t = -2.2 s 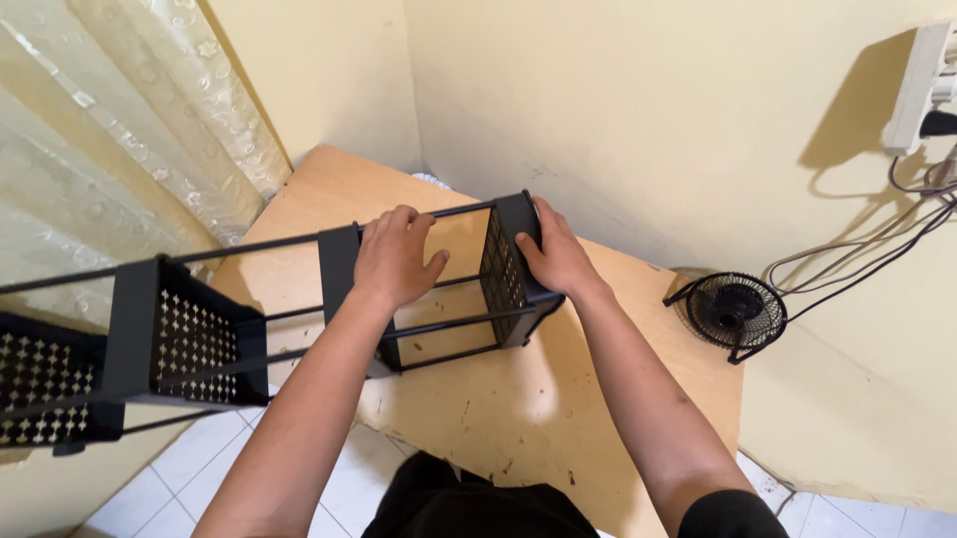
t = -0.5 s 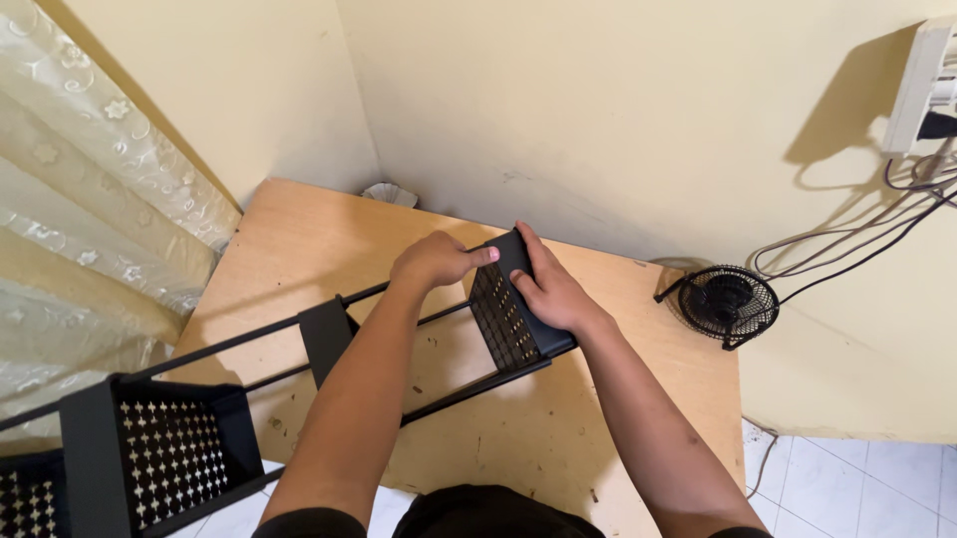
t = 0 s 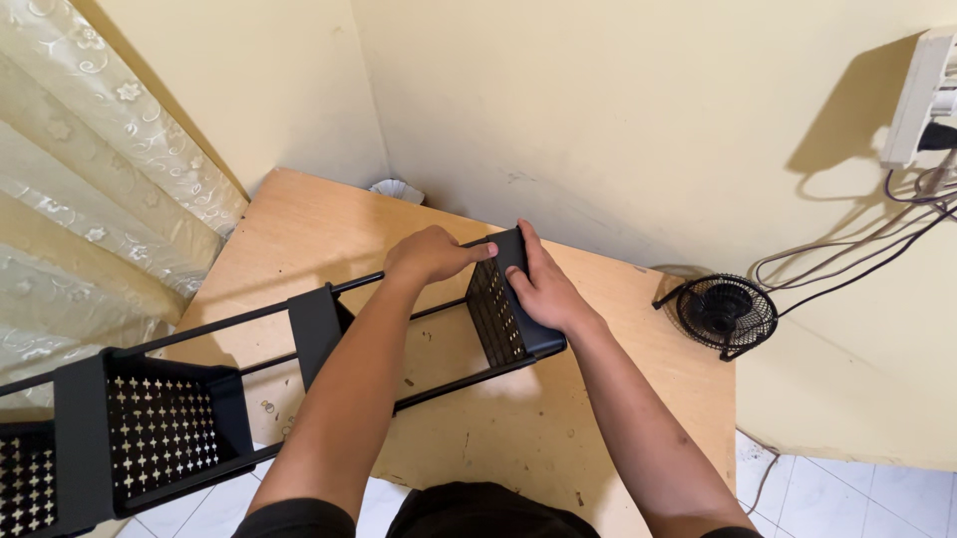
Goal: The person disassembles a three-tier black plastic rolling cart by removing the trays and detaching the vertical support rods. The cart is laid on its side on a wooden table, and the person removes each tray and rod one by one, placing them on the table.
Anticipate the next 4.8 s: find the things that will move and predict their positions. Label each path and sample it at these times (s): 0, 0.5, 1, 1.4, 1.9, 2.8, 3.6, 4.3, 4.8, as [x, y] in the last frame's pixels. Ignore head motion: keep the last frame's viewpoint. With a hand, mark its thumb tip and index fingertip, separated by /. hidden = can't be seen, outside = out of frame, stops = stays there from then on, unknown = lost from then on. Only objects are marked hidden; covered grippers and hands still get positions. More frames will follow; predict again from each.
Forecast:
black plastic rolling cart frame: [254, 389] [256, 388] [255, 388] [260, 389] [270, 388] [247, 382] [265, 365] [287, 354] [296, 348]
black perforated plastic tray: [511, 300] [512, 301] [513, 301] [515, 301] [521, 302] [509, 295] [522, 290] [532, 284] [534, 257]
left hand: [492, 256]/[450, 267] [492, 263]/[451, 259] [495, 262]/[453, 267] [496, 262]/[456, 251] [482, 244]/[470, 242] [229, 436]/[223, 434] [218, 467]/[210, 473] [160, 476]/[198, 435] [172, 455]/[198, 410]
right hand: [512, 270]/[524, 220] [513, 271]/[527, 218] [514, 270]/[528, 218] [516, 270]/[530, 219] [521, 270]/[529, 215] [550, 321]/[530, 308] [458, 410]/[453, 398] [394, 435]/[415, 382] [410, 389]/[431, 336]

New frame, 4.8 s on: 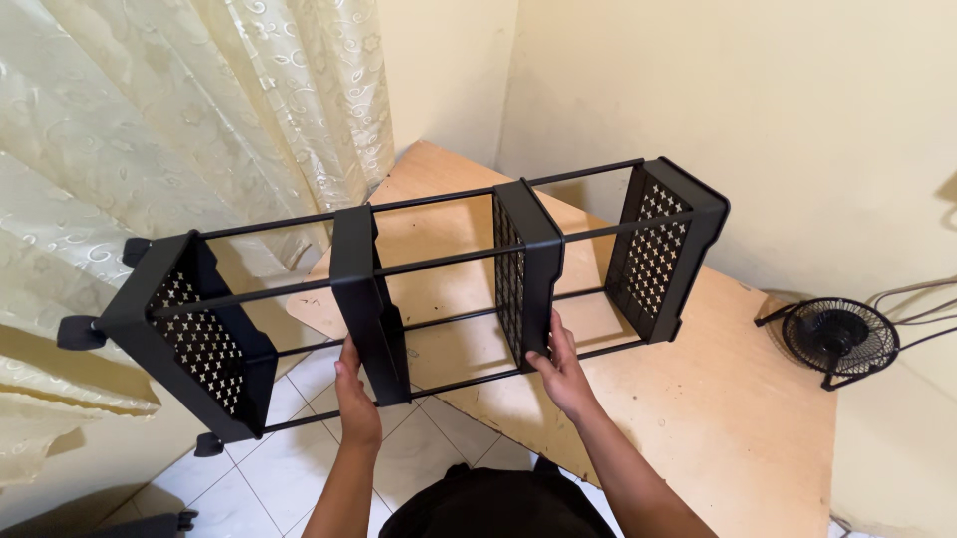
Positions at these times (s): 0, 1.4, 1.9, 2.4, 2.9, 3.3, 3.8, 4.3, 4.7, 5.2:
black plastic rolling cart frame: [434, 299] [438, 287] [438, 288] [438, 292] [440, 295] [431, 292] [415, 290] [412, 278] [425, 272] [434, 280]
black perforated plastic tray: [667, 250] [634, 239] [631, 237] [632, 242] [646, 243] [653, 242] [659, 260] [656, 256] [645, 251] [646, 267]
black support rod: [577, 293] [600, 325] [588, 327] [595, 331] [608, 333] [622, 321] [614, 322] [610, 292] [608, 275] [595, 289]
left hand: [338, 362]/[352, 333] [389, 302]/[362, 286] [389, 406]/[381, 397] [410, 385]/[373, 364] [383, 375]/[363, 359] [338, 351]/[328, 318] [333, 284]/[296, 263] [374, 244]/[313, 229] [388, 234]/[326, 211] [597, 302]/[598, 282]
right hand: [532, 354]/[554, 310] [513, 271]/[523, 243] [560, 360]/[563, 368] [536, 363]/[547, 329] [547, 358]/[559, 314] [544, 329]/[557, 276] [535, 298]/[540, 246] [565, 290]/[564, 263] [692, 273]/[703, 244] [713, 282]/[714, 259]

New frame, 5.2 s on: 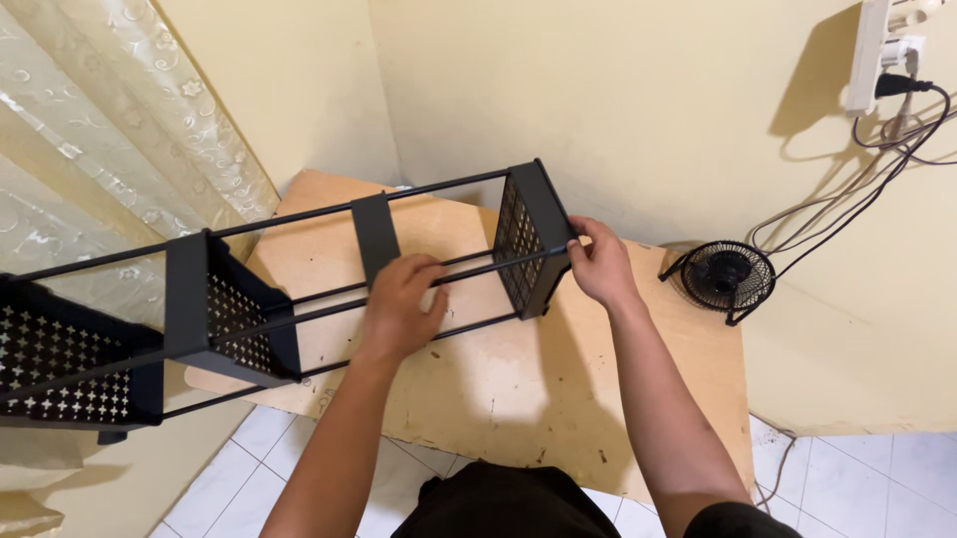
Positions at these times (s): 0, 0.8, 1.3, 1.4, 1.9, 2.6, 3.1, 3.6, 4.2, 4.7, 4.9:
black support rod: [481, 271] [467, 286] [466, 283] [464, 284] [464, 286] [465, 288] [466, 288] [465, 292] stops
left hand: [447, 286]/[443, 267] [534, 282]/[510, 274] [535, 277]/[506, 278] [535, 276]/[507, 278] [538, 278]/[505, 282] [540, 279]/[505, 283] [544, 279]/[512, 283] [544, 291]/[513, 289] [542, 301]/[516, 290] [441, 239]/[411, 213] [422, 232]/[392, 202]
right hand: [573, 243]/[572, 220] [542, 234]/[530, 205] [541, 231]/[530, 202] [541, 231]/[530, 202] [542, 231]/[531, 203] [545, 233]/[532, 205] [546, 232]/[533, 204] [546, 232]/[534, 204] [543, 236]/[532, 207] [523, 242]/[540, 187] [530, 248]/[546, 193]

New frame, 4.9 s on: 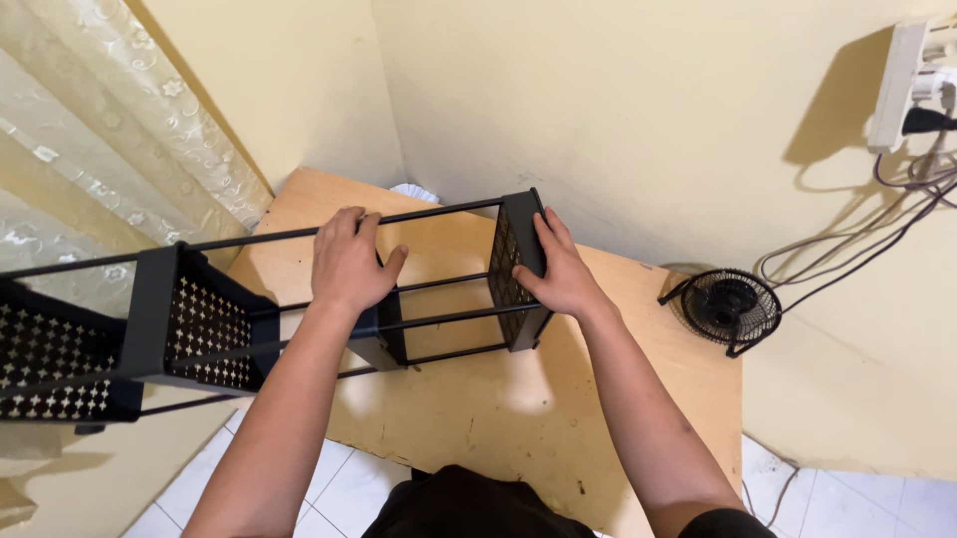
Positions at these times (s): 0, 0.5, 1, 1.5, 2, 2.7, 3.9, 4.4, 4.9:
black plastic rolling cart frame: [272, 314] [269, 308] [262, 307] [275, 312] [277, 310] [274, 309] [249, 315] [254, 314] [276, 317]
black perforated plastic tray: [519, 269] [516, 276] [515, 279] [519, 276] [519, 274] [521, 277] [553, 276] [566, 285] [579, 291]
black support rod: [452, 317] [458, 331] [460, 339] [465, 345] [465, 346] [461, 335] [452, 332] stops
left hand: [404, 249]/[376, 216] [472, 240]/[458, 215] [506, 224]/[477, 234] [510, 230]/[479, 236] [512, 233]/[477, 230] [496, 201]/[474, 242] [394, 265]/[359, 227] stops
right hand: [519, 272]/[540, 214] [523, 267]/[541, 227] [530, 246]/[550, 214] [528, 244]/[547, 208] [528, 246]/[549, 212] [518, 259]/[558, 212] [558, 269]/[568, 237] [572, 295]/[574, 255] [572, 359]/[549, 334]

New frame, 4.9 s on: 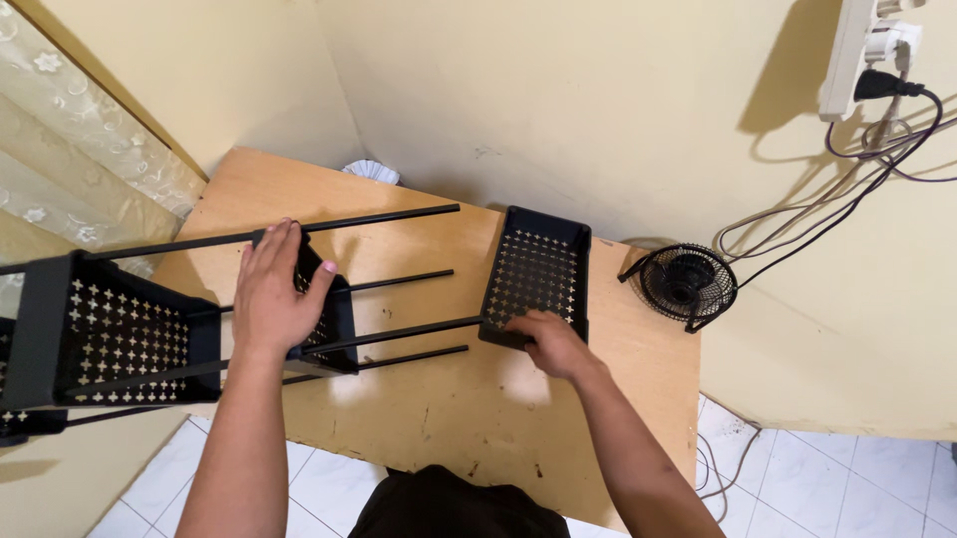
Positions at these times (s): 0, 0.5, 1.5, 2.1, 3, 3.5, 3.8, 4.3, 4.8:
black plastic rolling cart frame: [194, 326] [204, 322] [134, 336] [128, 320] stops
black perforated plastic tray: [537, 278] [537, 283] [517, 290] stops
black support rod: [396, 333] [399, 334] [384, 305] [385, 294] [385, 293] [394, 293] stops
left hand: [329, 264]/[292, 224] [335, 272]/[296, 225] [328, 253]/[309, 206] [327, 251]/[311, 201] [324, 250]/[308, 200] [326, 249]/[309, 199] [326, 249]/[308, 200] [325, 248]/[309, 202] [320, 243]/[300, 199]
right hand: [531, 347]/[507, 323] [540, 365]/[517, 355] [378, 310]/[383, 296] [370, 301]/[375, 293] [372, 305]/[373, 293] [381, 301]/[389, 296] [372, 306]/[380, 290] [371, 297]/[388, 305] [374, 306]/[402, 297]

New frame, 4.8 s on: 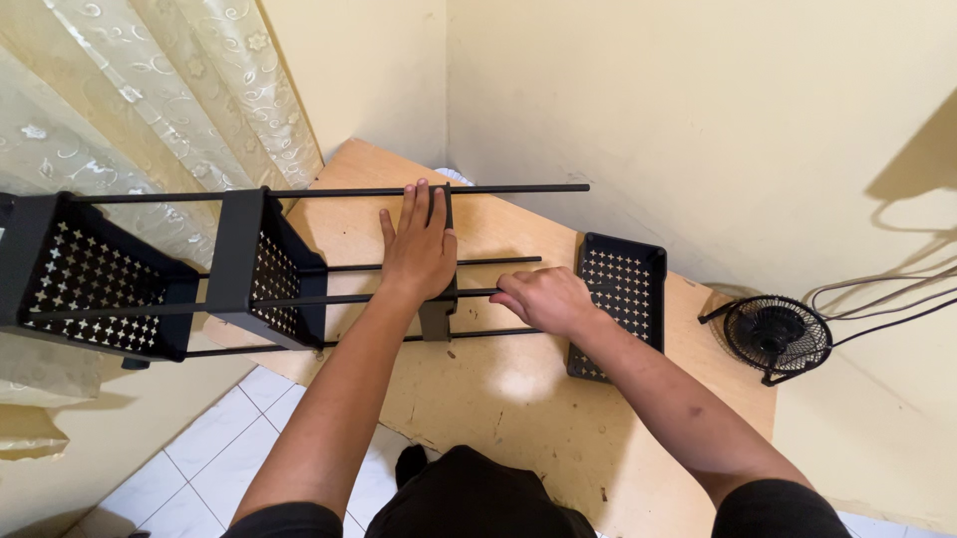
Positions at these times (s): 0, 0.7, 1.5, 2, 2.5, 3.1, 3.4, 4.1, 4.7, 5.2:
right hand: [493, 300]/[515, 296] [501, 296]/[501, 294] [504, 293]/[505, 304] [502, 298]/[507, 295] [488, 291]/[504, 305] [499, 289]/[492, 290] [501, 294]/[502, 304] [501, 288]/[494, 298] [502, 300]/[499, 285] [507, 292]/[507, 302]

